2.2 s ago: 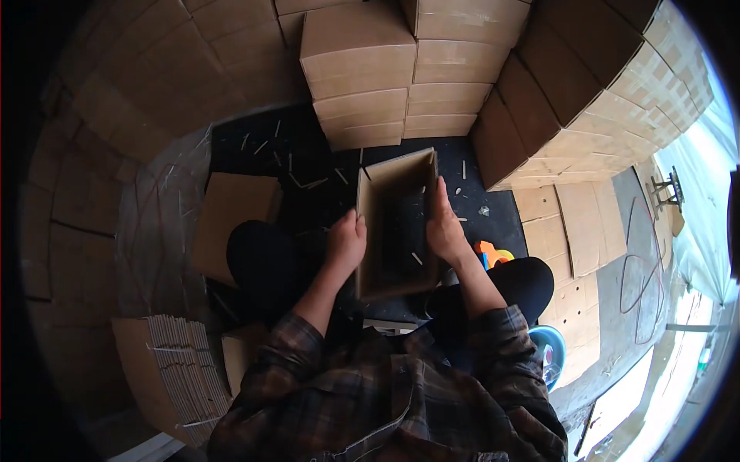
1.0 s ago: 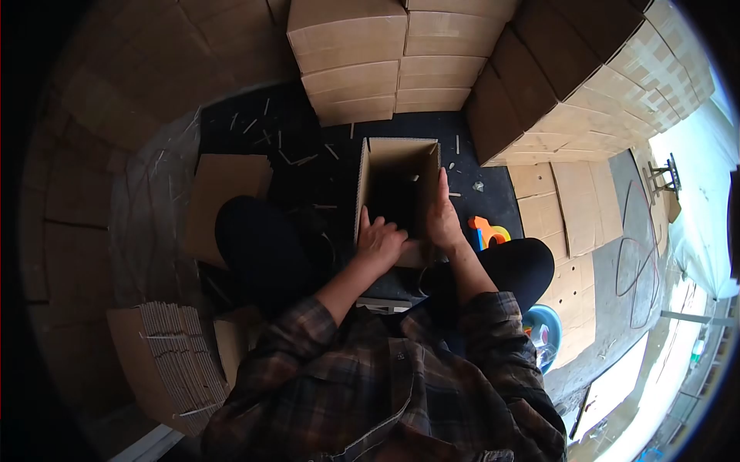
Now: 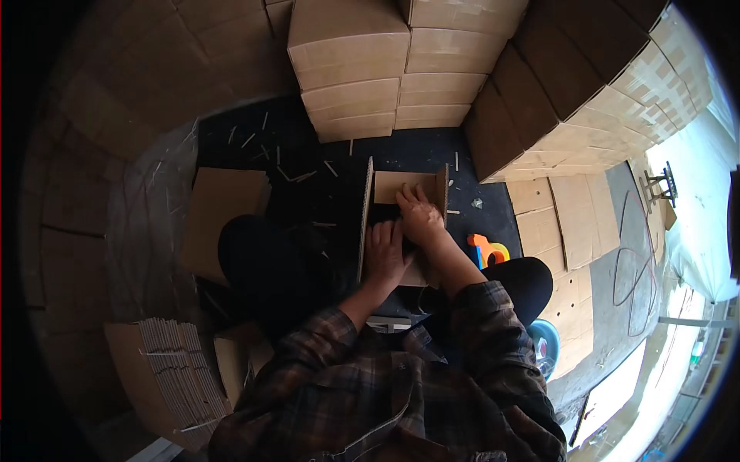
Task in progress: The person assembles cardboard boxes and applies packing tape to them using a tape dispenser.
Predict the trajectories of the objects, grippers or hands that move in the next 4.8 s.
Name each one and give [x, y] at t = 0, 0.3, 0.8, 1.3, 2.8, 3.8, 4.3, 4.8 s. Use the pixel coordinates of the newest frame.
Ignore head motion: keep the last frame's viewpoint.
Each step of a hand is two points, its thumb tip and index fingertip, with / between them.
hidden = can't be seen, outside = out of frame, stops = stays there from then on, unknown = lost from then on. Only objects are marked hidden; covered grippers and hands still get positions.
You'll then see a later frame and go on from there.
blue and orange tape dispenser: [487, 251] [487, 251] [487, 251] [487, 251] [493, 243] [434, 164] [377, 181] [381, 183]
left hand: [413, 253]/[401, 221] [420, 248]/[401, 202] [403, 243]/[393, 211] [383, 240]/[377, 210] [410, 241]/[402, 211] [412, 240]/[405, 215] [382, 223]/[384, 221] [345, 186]/[368, 193]
right hand: [400, 212]/[398, 193] [401, 203]/[401, 188] [396, 196]/[414, 170] [403, 201]/[419, 174] [461, 210]/[464, 213] [454, 165]/[454, 174] [389, 173]/[405, 182] [390, 180]/[408, 186]

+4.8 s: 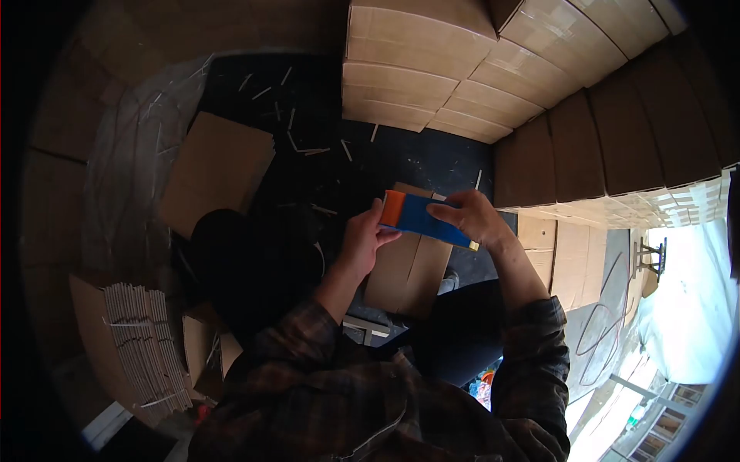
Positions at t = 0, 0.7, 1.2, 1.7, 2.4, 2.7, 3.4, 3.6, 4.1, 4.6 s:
blue and orange tape dispenser: [427, 217] [423, 223] [431, 224] [431, 224] [447, 233] [447, 230] [445, 232] [469, 240] stops
left hand: [375, 197]/[396, 208] [382, 201]/[387, 208] [367, 200]/[372, 206] [379, 214]/[379, 207] [416, 298]/[430, 265] [413, 299]/[428, 264] [416, 294]/[433, 263] [415, 293]/[433, 264] [429, 299]/[452, 280] [431, 296]/[439, 282]
right hand: [432, 209]/[444, 215] [426, 212]/[441, 219] [429, 211]/[449, 217] [429, 207]/[450, 219] [431, 211]/[454, 223] [428, 209]/[451, 222] [439, 226]/[456, 232] [471, 238]/[480, 240] [480, 234]/[481, 232] [484, 233]/[479, 231]

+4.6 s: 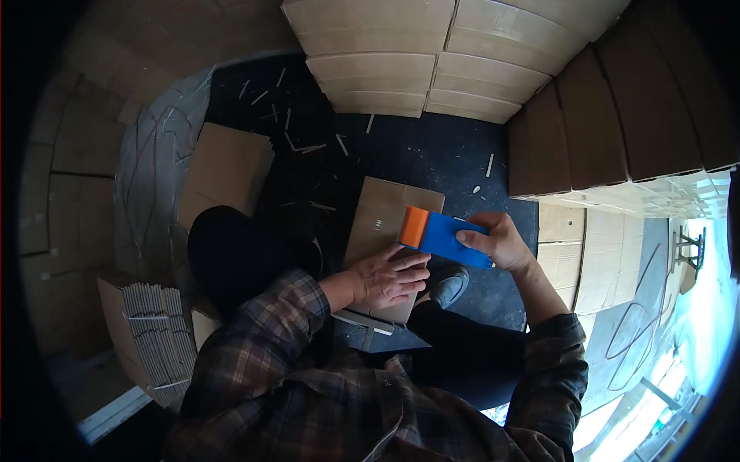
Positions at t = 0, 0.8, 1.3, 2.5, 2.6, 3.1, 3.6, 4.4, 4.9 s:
brown cardboard box: [392, 247] [394, 249] [393, 247] [380, 260] [380, 260] [380, 260] [398, 247] [381, 268] [393, 271]
blue and orange tape dispenser: [446, 237] [505, 251] [472, 232] [397, 307] [393, 306] [392, 298] [388, 291] [396, 296] [449, 317]
left hand: [411, 301]/[422, 286] [411, 298]/[419, 289] [412, 297]/[421, 287] [361, 262]/[369, 264] [347, 255]/[348, 259] [331, 241]/[333, 248] [356, 247]/[357, 242] [387, 300]/[349, 241] [385, 298]/[352, 240]
right hand: [458, 234]/[460, 229] [511, 249]/[516, 248] [464, 222]/[479, 222] [400, 312]/[421, 301] [394, 307]/[414, 301] [386, 291]/[414, 296] [383, 283]/[416, 290] [380, 290]/[412, 284] [450, 323]/[464, 306]

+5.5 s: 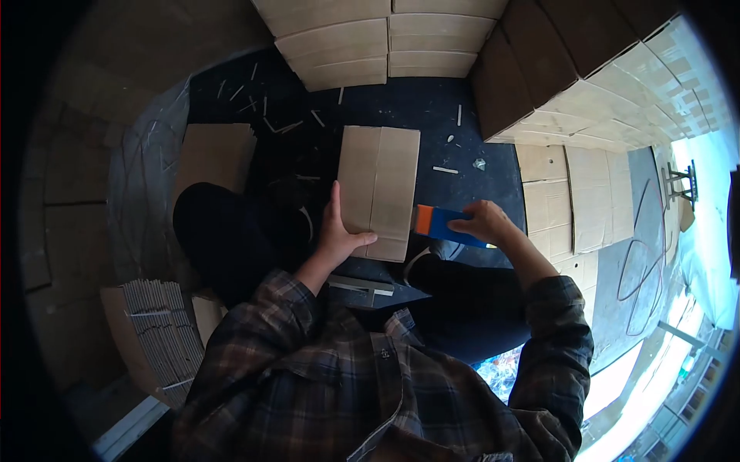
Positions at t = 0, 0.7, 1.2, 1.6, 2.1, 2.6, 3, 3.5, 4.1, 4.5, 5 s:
brown cardboard box: [377, 192] [374, 191] [374, 190] [377, 193] [374, 187] [371, 173] stops
blue and orange tape dispenser: [453, 225] [442, 215] [439, 152] [449, 144] [435, 122] [463, 175] [429, 157] [375, 181] [362, 169] [356, 165] [353, 167]
left hand: [374, 238]/[335, 182] [353, 211]/[356, 203] [354, 218]/[359, 200] [353, 217]/[352, 207] [324, 212]/[327, 217] [310, 148]/[306, 142] [316, 147]/[317, 137] [338, 173]/[348, 174] [273, 163]/[281, 167] [275, 165]/[282, 168] [321, 169]/[328, 172]
right hand: [450, 224]/[465, 220] [413, 206]/[414, 208] [421, 142]/[431, 151] [430, 134]/[449, 140] [414, 128]/[433, 120] [450, 170]/[472, 169] [445, 152]/[451, 155] [372, 177]/[396, 169] [351, 163]/[381, 160] [342, 158]/[374, 159] [340, 157]/[374, 160]

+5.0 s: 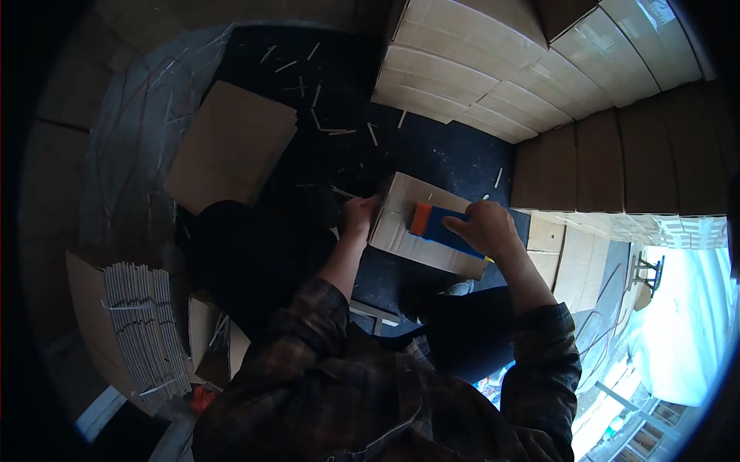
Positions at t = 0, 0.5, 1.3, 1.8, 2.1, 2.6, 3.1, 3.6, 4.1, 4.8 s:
brown cardboard box: [431, 225] [434, 226] [452, 232] [454, 233] [457, 233] [463, 232] [455, 230] [448, 229] [442, 228] [436, 225]
blue and orange tape dispenser: [451, 231] [448, 228] [512, 257] [503, 254] [518, 262] [492, 253] [485, 248] [486, 277] [493, 276] [493, 276]
left hand: [375, 197]/[378, 200] [372, 196]/[375, 203] [420, 257]/[418, 202] [488, 288]/[495, 237] unknown
right hand: [445, 220]/[469, 230] [448, 221]/[471, 228] [530, 259]/[535, 254] [528, 256]/[533, 254] [546, 262]/[547, 258] [517, 250]/[522, 249] [488, 246]/[495, 244] [493, 245]/[494, 246] [501, 231]/[490, 221] [493, 230]/[493, 230]

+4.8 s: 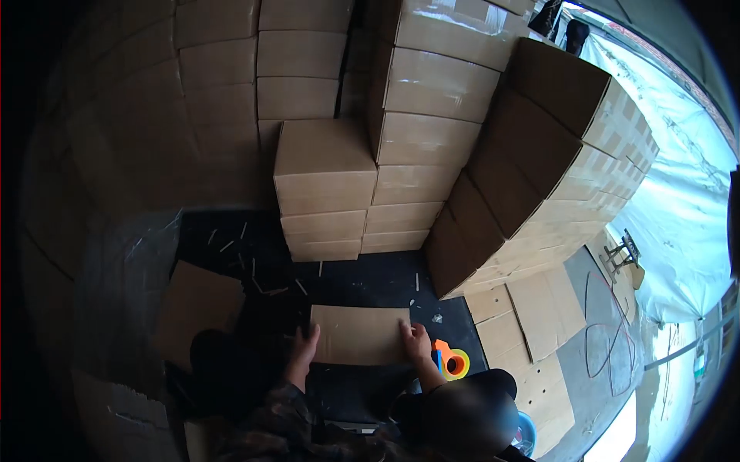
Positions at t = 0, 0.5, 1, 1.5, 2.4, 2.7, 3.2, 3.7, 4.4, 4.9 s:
brown cardboard box: [360, 335] [362, 341] [317, 138] [326, 128] stops
flattened cardboard box: [199, 314] [199, 314] [199, 314] [199, 314] [199, 314] [199, 314] [199, 318] [198, 317] [223, 286] [381, 337]
left hand: [319, 326]/[299, 326] [326, 387]/[299, 354] [265, 202]/[235, 165] [288, 161]/[267, 139] [200, 326]/[197, 329] [206, 368]/[207, 376] [215, 379]/[212, 385] [211, 367]/[217, 370] [261, 387]/[235, 364] [322, 418]/[331, 390]
right hand: [403, 320]/[411, 321] [418, 354]/[431, 336] [379, 181]/[394, 143] [362, 162]/[371, 138] [456, 332]/[457, 326] [454, 330]/[456, 326] [452, 328]/[455, 326] [448, 326]/[450, 325] [329, 289]/[324, 290] [419, 284]/[407, 276]

